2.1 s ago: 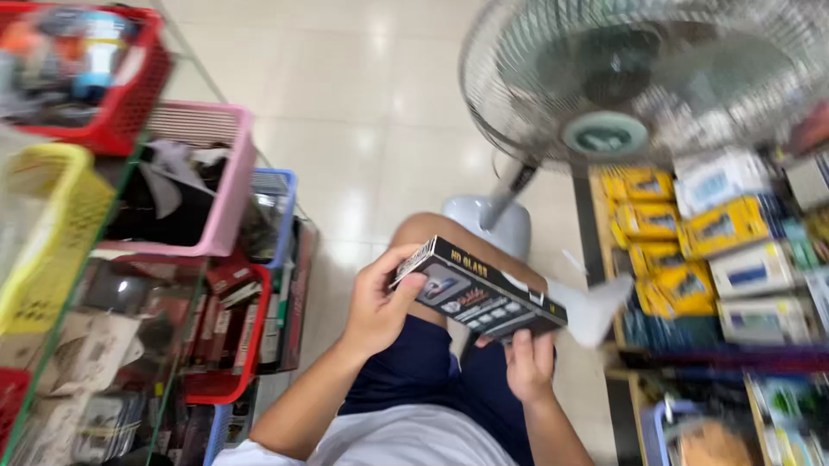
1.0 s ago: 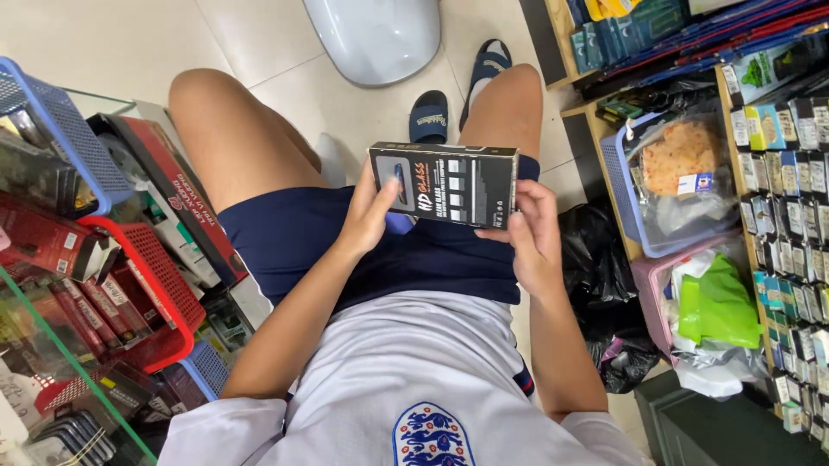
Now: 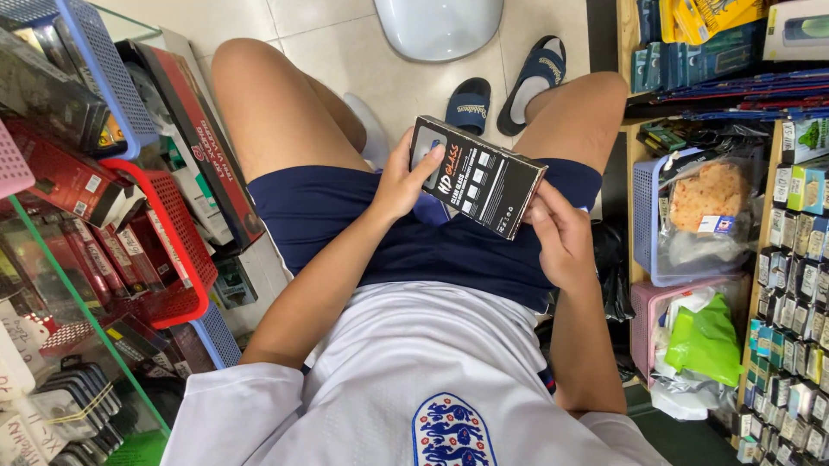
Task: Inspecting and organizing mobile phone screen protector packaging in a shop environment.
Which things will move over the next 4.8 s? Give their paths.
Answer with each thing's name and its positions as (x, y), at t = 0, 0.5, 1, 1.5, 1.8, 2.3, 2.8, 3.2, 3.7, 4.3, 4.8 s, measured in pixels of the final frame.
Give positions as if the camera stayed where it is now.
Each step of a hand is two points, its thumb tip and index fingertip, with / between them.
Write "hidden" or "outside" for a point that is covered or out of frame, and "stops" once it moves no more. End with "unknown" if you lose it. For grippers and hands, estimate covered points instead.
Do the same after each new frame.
black HD Glass cardboard box: (475, 177) (474, 168) (521, 179) (479, 191) (503, 187) (556, 182) (553, 201) (354, 167) (328, 155) (322, 159) (321, 148)
stack of screen protectors in white sleeves: hidden hidden hidden hidden hidden hidden (627, 202) (549, 219) (352, 272) (345, 253) (358, 232)
left hand: (440, 150)/(439, 132) (438, 139)/(441, 125) (505, 146)/(507, 135) (463, 138)/(476, 148) (456, 137)/(470, 150) (575, 228)/(558, 88) (515, 270)/(503, 68) (315, 233)/(237, 103) (318, 209)/(246, 143) (255, 197)/(233, 128) (220, 134)/(200, 103)
right hand: (535, 205)/(529, 174) (529, 197)/(538, 156) (578, 222)/(593, 187) (594, 213)/(625, 158) (588, 210)/(612, 163) (634, 201)/(652, 152) (606, 206)/(592, 174) (561, 208)/(554, 177) (385, 255)/(383, 222) (393, 240)/(398, 220) (425, 209)/(426, 202)

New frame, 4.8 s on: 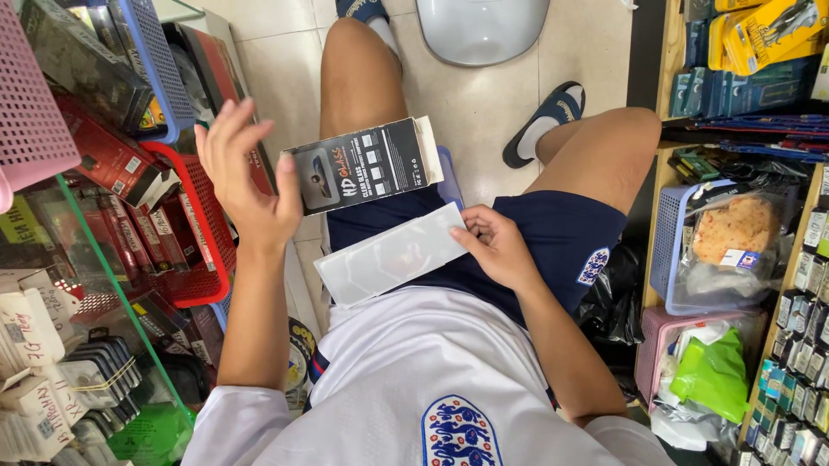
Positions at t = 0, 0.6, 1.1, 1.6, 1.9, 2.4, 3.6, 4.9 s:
stack of screen protectors in white sleeves: (391, 255) (454, 287) stops
white protective sleeve: hidden (454, 251) (481, 253) (482, 244) (443, 185) (472, 216) (427, 166) (474, 237)
black gorilla-print screen protector: hidden hidden (519, 247) (600, 232) (697, 241) (504, 246) (479, 188) (516, 235)
left hand: (279, 152)/(263, 119) (440, 270)/(496, 243) (471, 271)/(514, 241) (470, 275)/(507, 243) (459, 227)/(489, 185) (466, 241)/(529, 233) (424, 177)/(475, 179) (476, 231)/(515, 232)
right hand: (453, 233)/(454, 225) (490, 260)/(503, 229) (528, 251)/(532, 240) (639, 228)/(639, 224) (825, 264)/(817, 249) (568, 193)/(567, 162) (466, 344)/(428, 271) (585, 222)/(562, 179)

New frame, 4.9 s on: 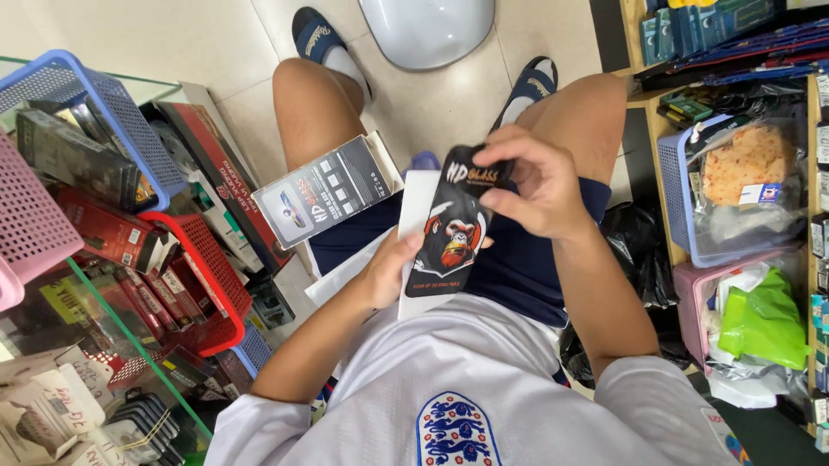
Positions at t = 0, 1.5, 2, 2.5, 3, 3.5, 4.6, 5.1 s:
black HD Glass cardboard box: (324, 190) (324, 190) (324, 190) (320, 189) (330, 187) (350, 198) (344, 186) (348, 186)
white protective sleeve: (417, 233) (442, 220) (440, 212) (451, 157) (478, 202) (495, 213) (492, 227) (500, 216)
black gorilla-print screen protector: (453, 223) (495, 178) hidden hidden hidden hidden hidden hidden
left hand: (409, 227)/(465, 219) (434, 206)/(442, 198) (426, 213)/(426, 198) (368, 212)/(362, 139) (379, 215)/(367, 159) (389, 231)/(397, 176) (394, 214)/(396, 136) (387, 220)/(408, 145)
right hand: (509, 195)/(483, 158) (518, 195)/(541, 156) (465, 224)/(484, 160) (484, 184)/(504, 159) (516, 225)/(531, 188) (531, 230)/(544, 200) (520, 259)/(541, 231) (535, 235)/(554, 212)

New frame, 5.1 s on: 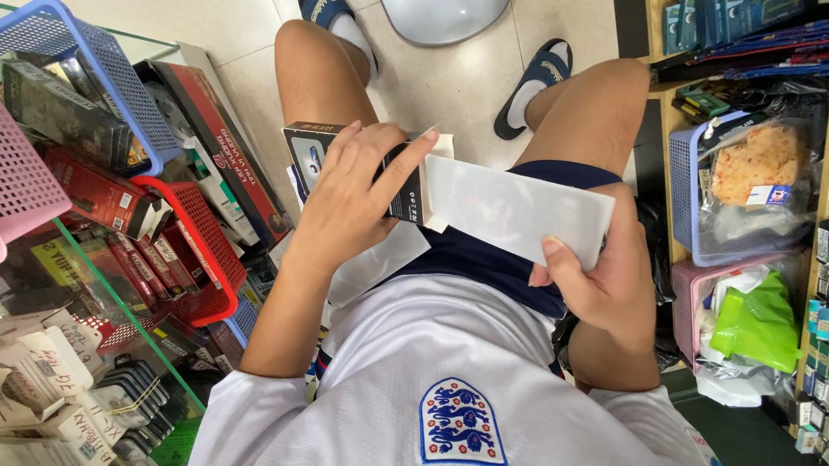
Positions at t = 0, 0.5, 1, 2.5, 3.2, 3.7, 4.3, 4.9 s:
black HD Glass cardboard box: (360, 171) (367, 175) (372, 180) (329, 160) stops
white protective sleeve: (518, 211) (511, 196) (472, 192) hidden hidden hidden hidden hidden
white protective sleeve: hidden hidden hidden (427, 253) (450, 254) (455, 185) (378, 145) (385, 149)
black gorilla-print screen protector: hidden hidden hidden (490, 221) (512, 228) (502, 210) (427, 162) (431, 172)
left hand: (397, 208)/(426, 130) (400, 205)/(442, 143) (410, 212)/(435, 136) (411, 300)/(457, 266) (459, 289)/(488, 262) (438, 205)/(498, 211) (359, 157)/(458, 137) (370, 162)/(460, 137)
right hand: (554, 234)/(576, 210) (540, 216)/(565, 190) (488, 214)/(506, 171) (470, 225)/(487, 209) (527, 226)/(535, 217) (603, 164)/(607, 164) (415, 300)/(399, 269) (438, 328)/(393, 262)

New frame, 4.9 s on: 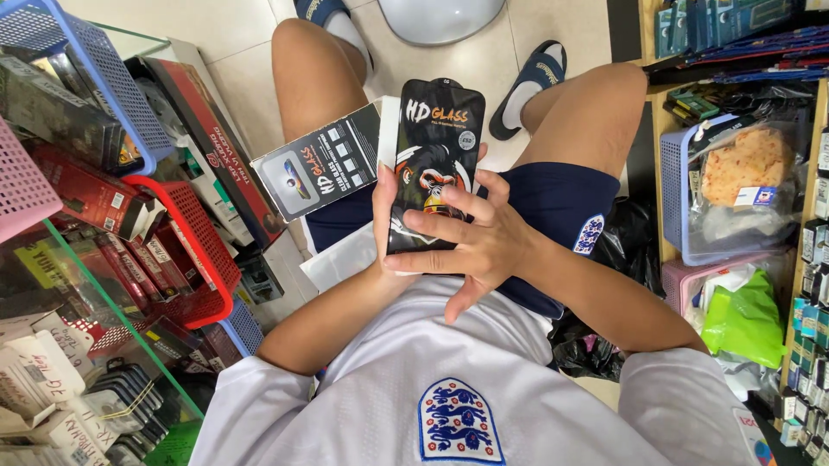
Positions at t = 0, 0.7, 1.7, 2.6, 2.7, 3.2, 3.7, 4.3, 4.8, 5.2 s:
black HD Glass cardboard box: (323, 162) (323, 162) (323, 162) (323, 162) (323, 162) (323, 162) (361, 154) (370, 167) (373, 172) (396, 191)
white protective sleeve: (387, 149) (427, 170) (477, 191) (453, 194) (458, 192) (525, 129) (494, 169) (505, 216) (523, 197) (561, 202)
black gorilla-print screen protector: (433, 172) (467, 200) (640, 179) (514, 178) hidden hidden hidden hidden hidden hidden
left hand: (372, 162)/(461, 138) (419, 190)/(493, 212) (448, 194)/(449, 186) (455, 180)/(454, 165) (453, 177)/(454, 161) (397, 191)/(394, 116) (408, 192)/(390, 95) (416, 214)/(431, 164) (416, 208)/(416, 153) (425, 231)/(418, 162)
right hand: (439, 328)/(395, 262) (517, 233)/(453, 151) (712, 181)/(765, 154) (514, 185)/(528, 147) (487, 199)/(488, 163) (547, 146)/(570, 135) (526, 194)/(556, 174) (517, 254)/(567, 178) (552, 217)/(599, 183) (604, 205)/(659, 164)

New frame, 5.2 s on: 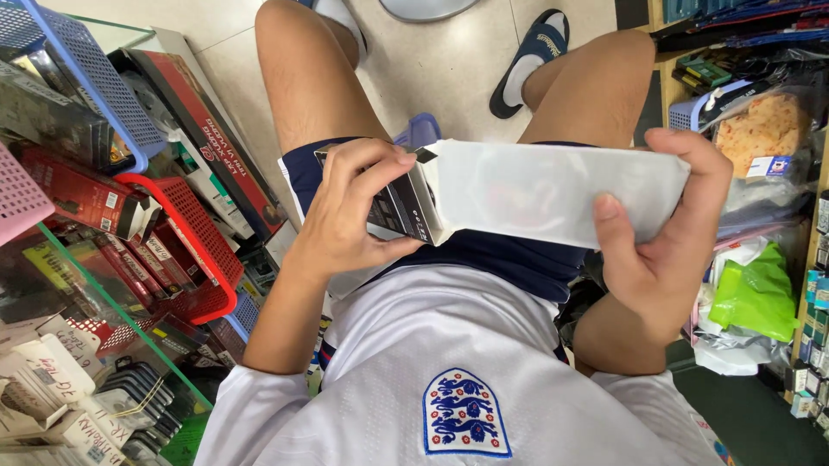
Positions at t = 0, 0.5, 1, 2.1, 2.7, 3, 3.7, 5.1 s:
black HD Glass cardboard box: (386, 192) (385, 189) (387, 190) (375, 168) (379, 171) (393, 170) (325, 154) (334, 189)
stack of screen protectors in white sleeves: (352, 278) (352, 278) (352, 278) (352, 278) (352, 278) (352, 278) (379, 240) (361, 270)
white protective sleeve: (560, 194) (542, 214) (512, 188) (511, 197) (517, 191) hidden hidden hidden
left hand: (420, 229)/(406, 161) (417, 228)/(427, 152) (423, 239)/(439, 160) (425, 214)/(435, 151) (434, 213)/(431, 138) (435, 217)/(425, 129) (392, 175)/(356, 88) (495, 270)/(519, 254)
right hand: (606, 196)/(663, 150) (583, 222)/(632, 175) (552, 214)/(600, 148) (558, 212)/(589, 185) (566, 206)/(602, 172) (534, 208)/(547, 144) (415, 205)/(416, 197) (546, 216)/(544, 212)

